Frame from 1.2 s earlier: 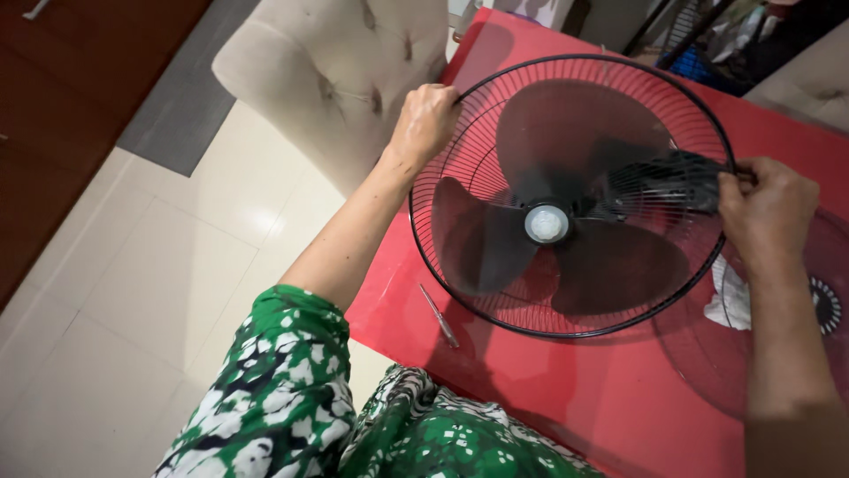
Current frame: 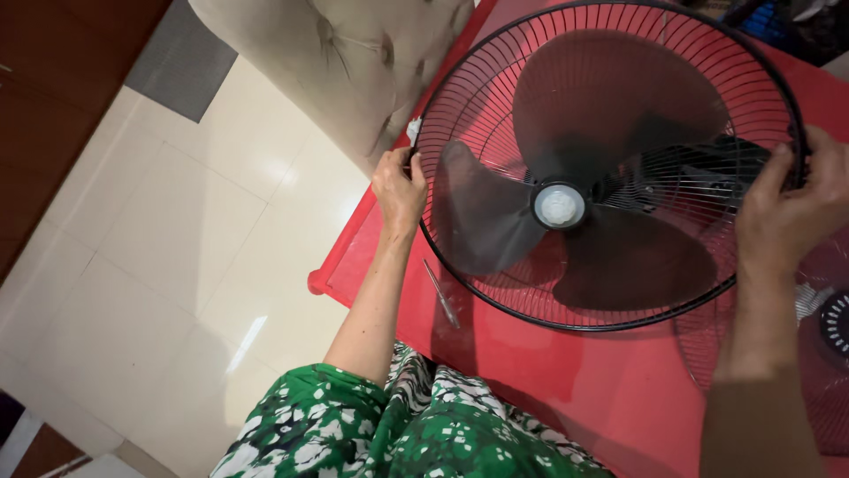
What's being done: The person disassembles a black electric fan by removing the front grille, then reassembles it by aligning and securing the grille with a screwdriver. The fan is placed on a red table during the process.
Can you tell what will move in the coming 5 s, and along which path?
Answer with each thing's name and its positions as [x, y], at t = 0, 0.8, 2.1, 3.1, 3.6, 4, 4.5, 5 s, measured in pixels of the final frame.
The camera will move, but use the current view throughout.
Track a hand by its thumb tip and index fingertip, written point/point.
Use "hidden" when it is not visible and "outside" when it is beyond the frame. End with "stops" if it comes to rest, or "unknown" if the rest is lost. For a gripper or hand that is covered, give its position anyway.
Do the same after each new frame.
black electric fan: [590, 173] [600, 197] [587, 211] [640, 228] [616, 226] [628, 230] [652, 241] [643, 220]
left hand: [417, 154]/[412, 150] [413, 180]/[393, 144] [425, 237]/[419, 231] [654, 383]/[649, 371] [645, 341]/[656, 339] [654, 333]/[657, 331] [712, 372]/[689, 369] [773, 277]/[763, 268]
right hand: [783, 175]/[790, 156] [801, 207]/[786, 197] [758, 289]/[738, 301] outside [748, 329]/[737, 318] [738, 328]/[748, 321] [726, 326]/[747, 317] [742, 309]/[753, 302]

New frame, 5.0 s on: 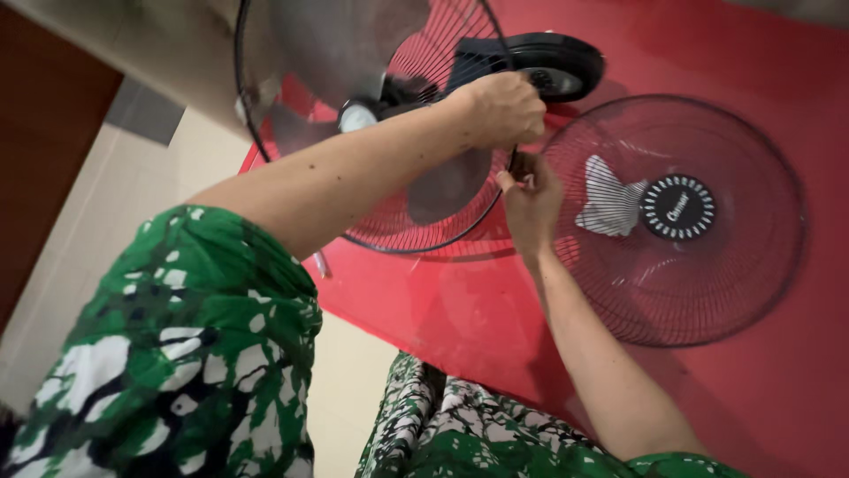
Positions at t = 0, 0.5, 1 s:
left hand: [518, 135]/[512, 130] [517, 145]/[518, 140] [514, 162]/[520, 159]

